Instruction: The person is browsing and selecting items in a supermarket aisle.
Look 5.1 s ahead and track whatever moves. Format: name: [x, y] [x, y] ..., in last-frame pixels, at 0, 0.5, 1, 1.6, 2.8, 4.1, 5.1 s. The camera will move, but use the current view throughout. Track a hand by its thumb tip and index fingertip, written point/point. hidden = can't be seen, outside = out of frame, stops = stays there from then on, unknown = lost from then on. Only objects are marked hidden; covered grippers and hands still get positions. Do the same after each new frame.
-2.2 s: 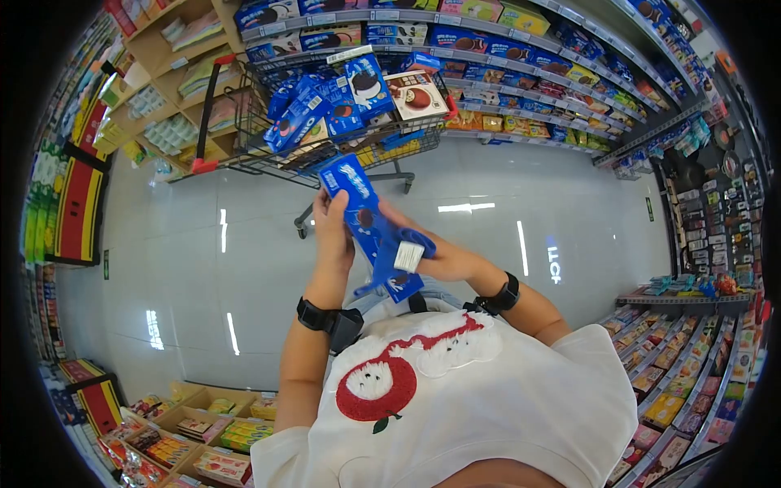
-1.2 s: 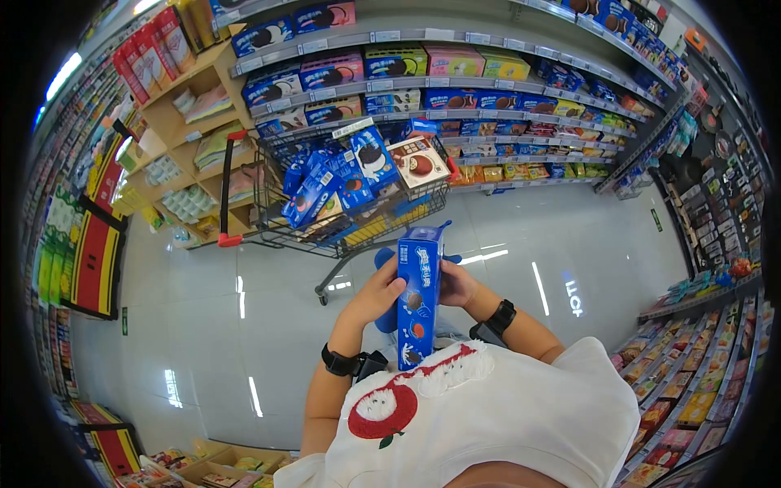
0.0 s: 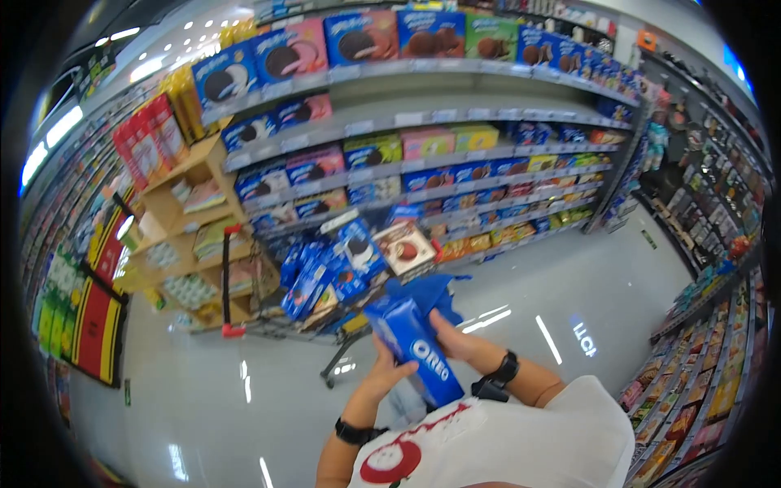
blue and brown chocolate Oreo box: [415, 350] [377, 337] [446, 329] [505, 247] [525, 236] [513, 228] [533, 237]
blue cloth with white tag: [427, 296] [425, 323] [471, 314] [536, 241] [549, 229] [543, 242] [562, 261]
left hand: [416, 362]/[380, 323] [351, 331]/[371, 322] [438, 318]/[420, 311] [484, 238]/[489, 249] [508, 214]/[516, 224] [489, 230]/[504, 228] [527, 224]/[521, 231]
right hand: [428, 310]/[399, 319] [424, 352]/[405, 348] [456, 331]/[437, 340] [540, 260]/[525, 251] [562, 223]/[539, 226] [546, 247]/[543, 221] [548, 248]/[533, 251]

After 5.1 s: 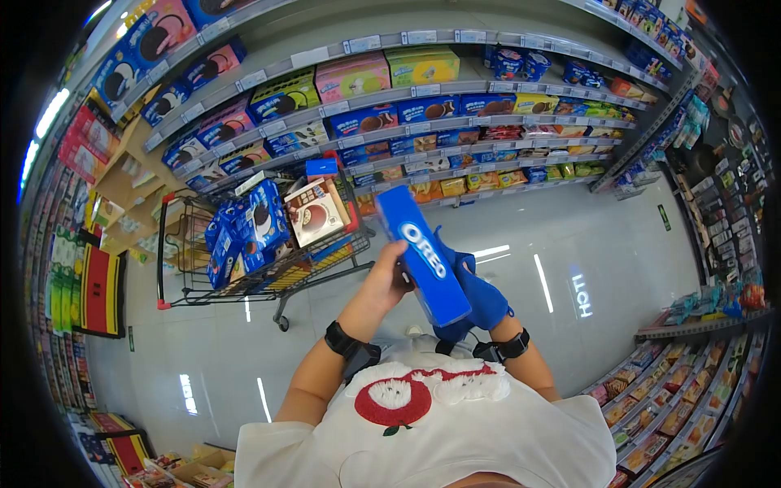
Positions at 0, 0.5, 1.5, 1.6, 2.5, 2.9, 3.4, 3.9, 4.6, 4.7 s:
blue and brown chocolate Oreo box: [422, 256] [438, 294] [261, 352] [246, 361] [191, 337] [233, 244] [270, 191] [267, 186] [172, 163] [172, 163]
blue cloth with white tag: [473, 296] [484, 261] [317, 290] [301, 298] [266, 351] [290, 300] [323, 229] [316, 220] [236, 155] [234, 167]
left hand: [403, 241]/[414, 236] [447, 304]/[427, 260] [309, 338]/[301, 306] [295, 345]/[289, 312] [208, 323]/[224, 311] [248, 248]/[259, 241] [285, 208]/[288, 205] [288, 202]/[289, 203] [228, 165]/[241, 156] [226, 161]/[237, 155]
right hand: [451, 273]/[433, 267] [475, 228]/[450, 230] [307, 275]/[299, 284] [294, 283]/[281, 297] [246, 326]/[251, 329] [273, 251]/[277, 252] [297, 200]/[307, 194] [305, 185]/[311, 186] [244, 109]/[235, 120] [249, 114]/[237, 126]

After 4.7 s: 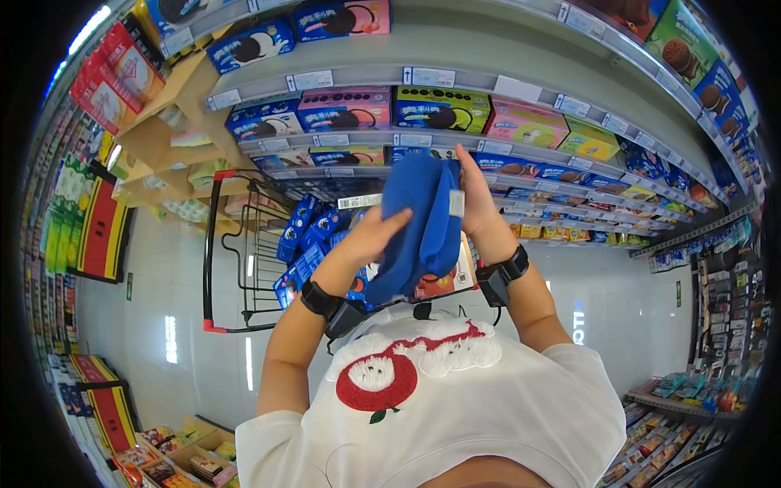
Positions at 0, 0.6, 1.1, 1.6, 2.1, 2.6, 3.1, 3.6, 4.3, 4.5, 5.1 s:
blue cloth with white tag: [416, 224] [378, 195] [389, 216] [404, 232] [396, 217] [370, 205] [350, 161] [338, 72] [292, 68] [287, 62] [275, 74]
left hand: [407, 213]/[416, 203] [358, 185]/[373, 179] [359, 192]/[369, 187] [398, 218]/[404, 205] [378, 231]/[391, 202] [343, 179]/[344, 182] [323, 125]/[327, 114] [238, 63]/[236, 59] [208, 80]/[202, 70] [205, 81]/[198, 71] [205, 85]/[187, 68]
right hand: [455, 151]/[427, 158] [411, 212]/[411, 193] [420, 198]/[417, 178] [432, 173]/[432, 149] [421, 208]/[405, 204] [433, 198]/[411, 203] [384, 155]/[386, 137] [344, 43]/[335, 30] [265, 45]/[278, 14] [259, 43]/[281, 19] [267, 37]/[267, 11]

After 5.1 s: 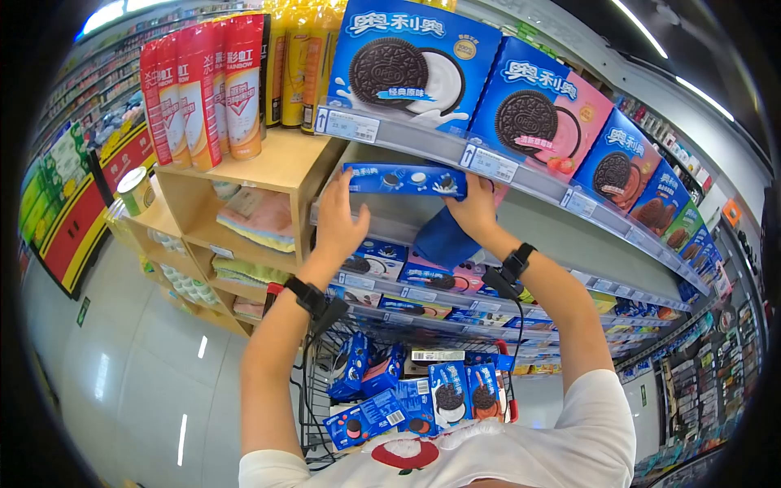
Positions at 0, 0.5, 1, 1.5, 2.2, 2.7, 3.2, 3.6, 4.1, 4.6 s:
blue cloth with white tag: [448, 239] [520, 349] [567, 448] [563, 487] [563, 486] outside outside outside outside outside
blue and white original Oreo box: [404, 181] [477, 282] [516, 434] [519, 480] [522, 475] [529, 477] [532, 480] [530, 481] [555, 472] [494, 479]
left hand: [361, 206]/[347, 170] [464, 345]/[477, 310] unknown
right hand: [448, 193]/[461, 166] [529, 304]/[557, 275] [560, 436]/[561, 430] [554, 476]/[550, 472] [550, 477]/[549, 471] [549, 484]/[546, 476] [553, 487]/[552, 479] [557, 486]/[558, 477] [586, 482]/[596, 460] outside/[539, 476]

